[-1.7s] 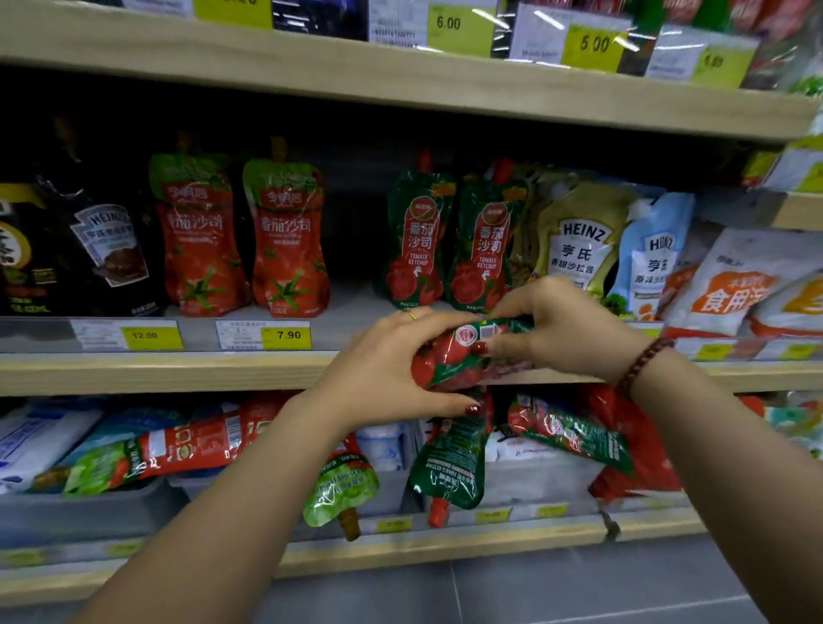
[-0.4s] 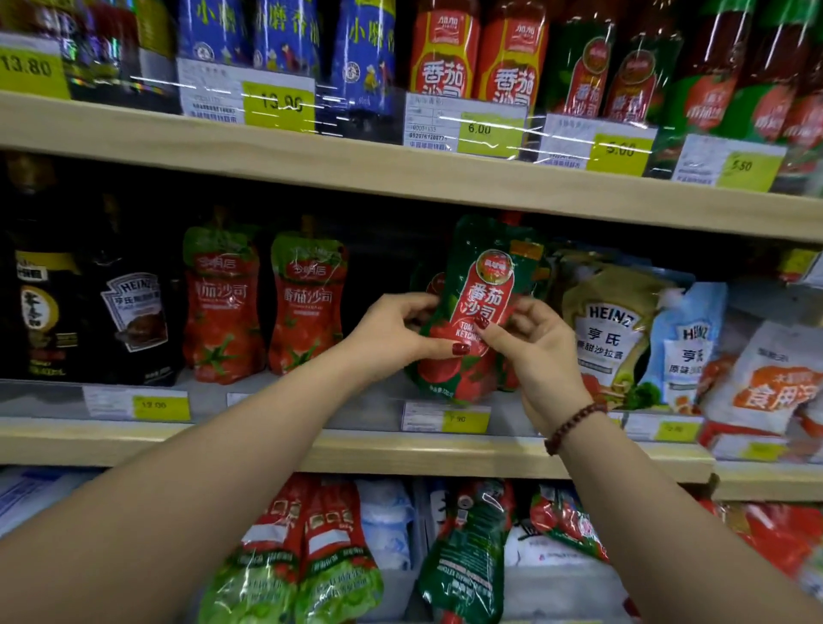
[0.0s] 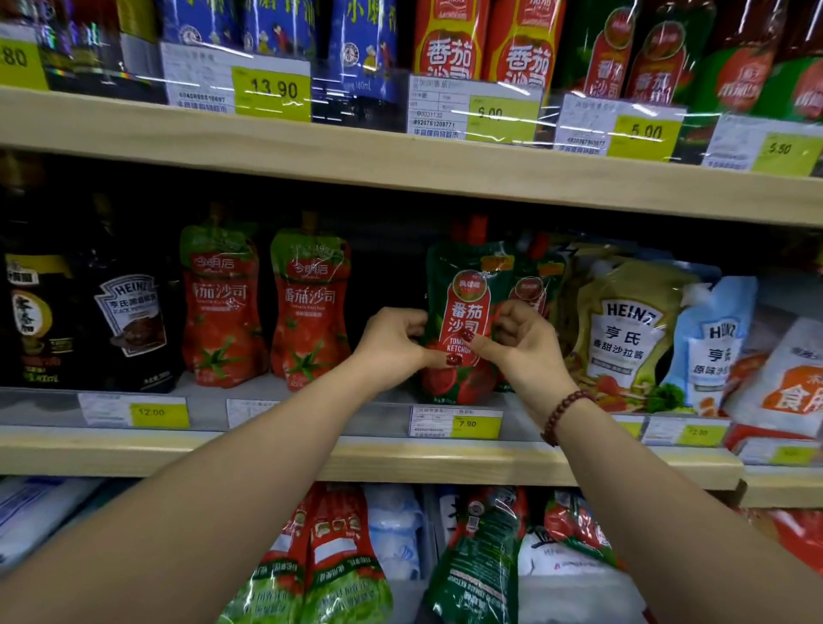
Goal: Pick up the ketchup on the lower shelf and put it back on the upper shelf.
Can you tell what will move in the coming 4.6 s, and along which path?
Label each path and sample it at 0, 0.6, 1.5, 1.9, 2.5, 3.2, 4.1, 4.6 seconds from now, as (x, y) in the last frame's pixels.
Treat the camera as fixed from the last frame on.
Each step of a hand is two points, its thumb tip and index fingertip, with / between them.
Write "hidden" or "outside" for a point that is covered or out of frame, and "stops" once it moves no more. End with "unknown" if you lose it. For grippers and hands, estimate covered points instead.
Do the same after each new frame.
dark green ketchup pouch with red cap: (481, 560) (481, 560) (481, 560) (481, 560) (479, 551) (527, 455) (554, 330) (557, 332)
left hand: (459, 361)/(454, 330) (436, 321)/(447, 337) (429, 338)/(426, 348) (466, 405)/(465, 400) (467, 406)/(461, 404) (524, 458)/(515, 418) (561, 356)/(553, 322) (553, 361)/(553, 339)
right hand: (463, 338)/(478, 315) (467, 344)/(458, 334) (526, 367)/(528, 347) (477, 591)/(476, 517) (494, 595)/(471, 543) (550, 382)/(548, 388) (574, 419)/(587, 421) (572, 415)/(584, 419)

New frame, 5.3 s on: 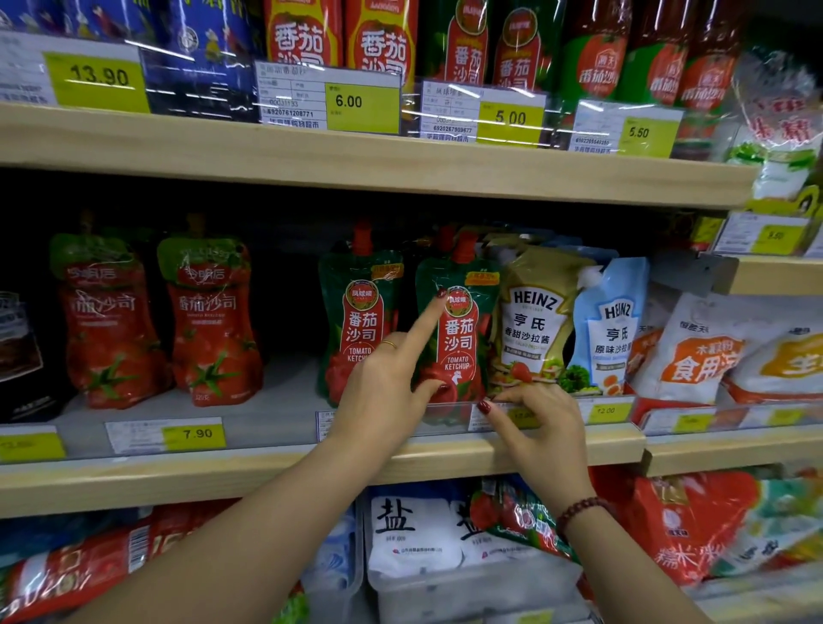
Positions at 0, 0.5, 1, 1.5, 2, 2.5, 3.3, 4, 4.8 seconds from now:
dark green ketchup pouch with red cap: (518, 517) (518, 517) (518, 517) (518, 517) (518, 517) (525, 518) (503, 524) (414, 357) (383, 310)
left hand: (448, 385)/(439, 292) (438, 366)/(451, 287) (437, 368)/(452, 288) (433, 383)/(431, 334) (400, 417)/(400, 404) (403, 408)/(400, 400) (478, 509)/(494, 440) (392, 404)/(380, 360) (351, 355)/(338, 314)
right hand: (482, 406)/(492, 407) (484, 406)/(491, 409) (483, 406)/(492, 409) (484, 406)/(492, 403) (526, 509)/(542, 488) (535, 550)/(540, 504) (519, 482)/(525, 493) (437, 353)/(509, 286) (379, 335)/(381, 308)

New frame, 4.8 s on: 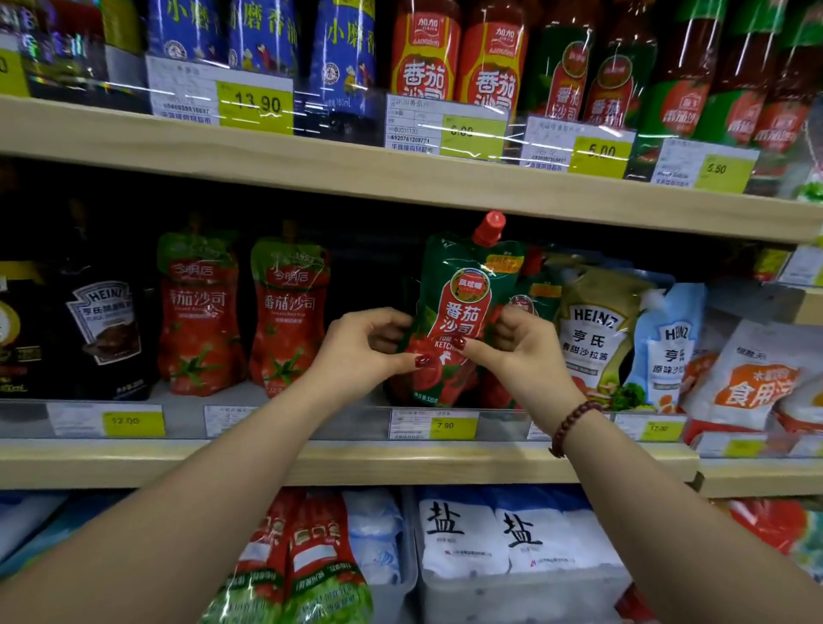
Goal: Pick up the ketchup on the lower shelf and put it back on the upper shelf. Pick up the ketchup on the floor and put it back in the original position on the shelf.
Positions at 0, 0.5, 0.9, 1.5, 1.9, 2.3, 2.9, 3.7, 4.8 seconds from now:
dark green ketchup pouch with red cap: (460, 318) (444, 332) (437, 337) (434, 335) (423, 332) (422, 330) (410, 323) stops
red ketchup pouch with light green top: (321, 556) (321, 556) (321, 556) (321, 556) (321, 556) (321, 556) (321, 556) (315, 564) (305, 494)
left hand: (425, 358)/(417, 319) (416, 375)/(406, 340) (424, 385)/(391, 278) (425, 382)/(436, 286) (411, 370)/(423, 280) (407, 372)/(418, 281) (337, 393)/(339, 338) (284, 434)/(292, 392) (248, 405)/(280, 379)
right hand: (456, 341)/(461, 316) (441, 355)/(441, 332) (454, 391)/(468, 364) (463, 421)/(482, 422) (463, 421)/(484, 422) (463, 423)/(482, 419) (448, 414)/(461, 394) outside/(331, 583) (326, 429)/(329, 441)

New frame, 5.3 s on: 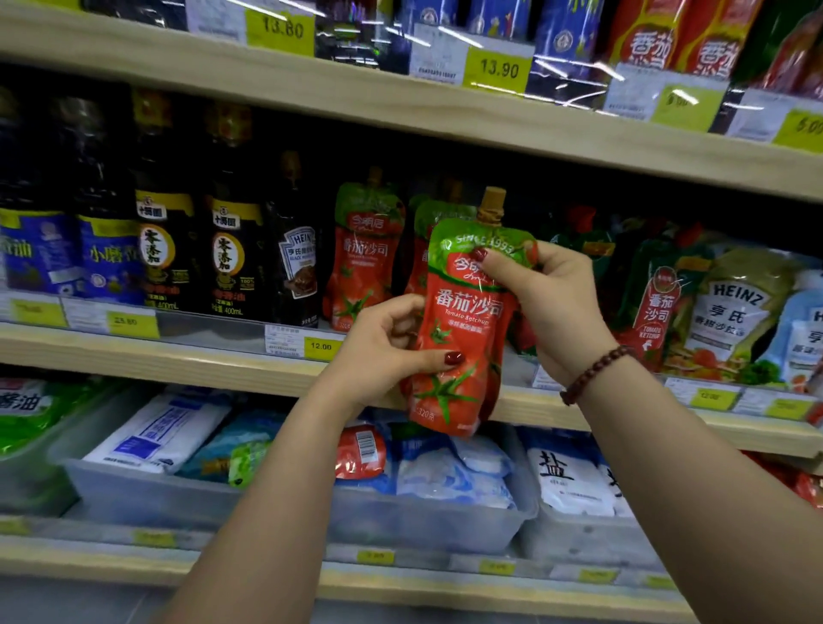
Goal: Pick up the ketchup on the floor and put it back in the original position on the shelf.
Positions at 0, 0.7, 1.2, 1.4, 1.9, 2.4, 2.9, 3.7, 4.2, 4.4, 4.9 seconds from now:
red ketchup pouch with light green top: (465, 324) (426, 257) (370, 254) (362, 267) (360, 268) (357, 268) (357, 259) stops
red ketchup pouch with light green top: (350, 453) (350, 453) (350, 453) (350, 453) (350, 453) (350, 453) (292, 456) (319, 459) (386, 381) (410, 329) (424, 284)
left hand: (459, 358)/(454, 310) (342, 305)/(345, 291) (328, 324)/(325, 334) (328, 323)/(325, 335) (329, 322)/(323, 336) (330, 326)/(328, 325) (313, 332)/(304, 329) (310, 341)/(305, 321) (341, 299)/(361, 309) (403, 380)/(396, 324) (425, 326)/(422, 284)
right hand: (479, 253)/(481, 250) (425, 272)/(421, 263) (364, 266)/(371, 248) (355, 289)/(360, 273) (352, 319)/(359, 300) (372, 312)/(385, 287) (290, 470)/(292, 429) (319, 474)/(304, 441) (401, 354)/(386, 348) (431, 302)/(416, 294) (496, 348)/(506, 324)

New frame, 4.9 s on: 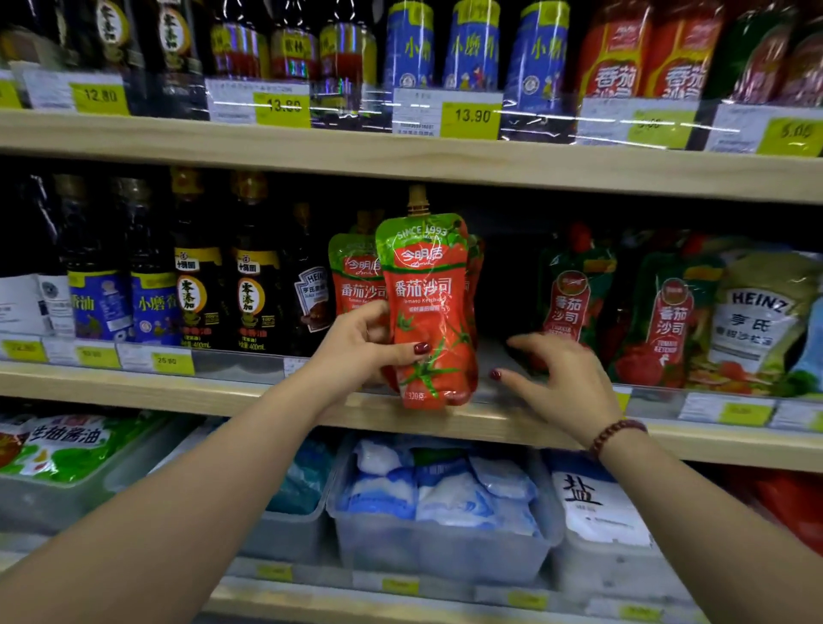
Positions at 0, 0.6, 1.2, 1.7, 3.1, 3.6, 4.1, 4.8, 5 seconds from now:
red ketchup pouch with light green top: (430, 311) (458, 290) (452, 305) (449, 304) (450, 301) (450, 301) (440, 282) stops
left hand: (423, 352)/(419, 312) (456, 325)/(448, 292) (452, 351)/(417, 273) (442, 353)/(434, 257) (433, 340)/(457, 261) (441, 349)/(464, 277) (414, 394)/(420, 366) (375, 613)/(381, 578) outside
right hand: (499, 369)/(510, 346) (513, 376)/(529, 396) (510, 377)/(528, 395) (511, 377)/(526, 394) (512, 377)/(525, 392) (509, 378)/(526, 394) (426, 427)/(432, 415) outside outside

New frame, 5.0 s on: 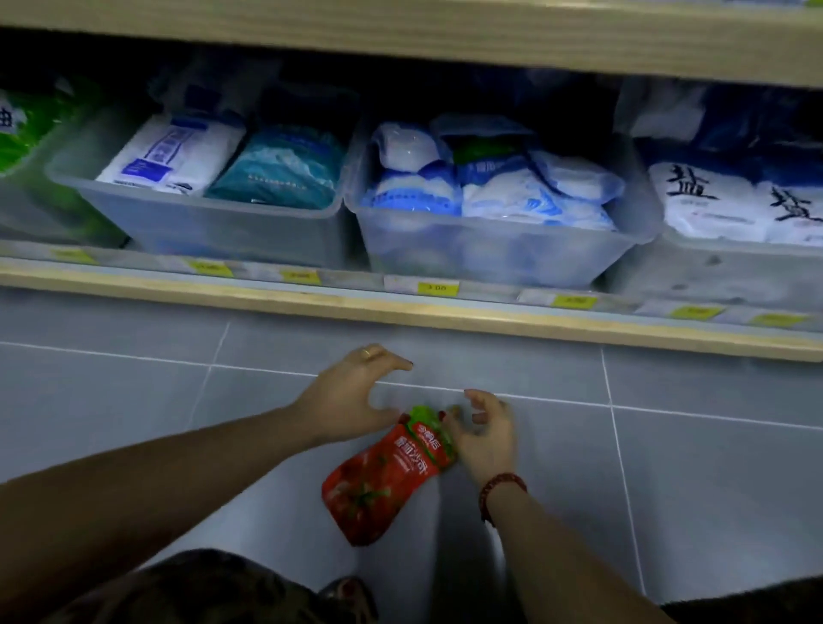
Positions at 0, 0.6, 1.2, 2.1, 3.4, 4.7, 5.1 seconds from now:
red ketchup pouch with light green top: (386, 476) (389, 475) (415, 361) outside hidden outside outside
left hand: (404, 414)/(410, 361) (401, 462)/(406, 426) (415, 347)/(417, 310) outside outside outside outside
right hand: (443, 414)/(459, 393) (435, 428)/(444, 407) (484, 269)/(495, 260) outside outside outside outside

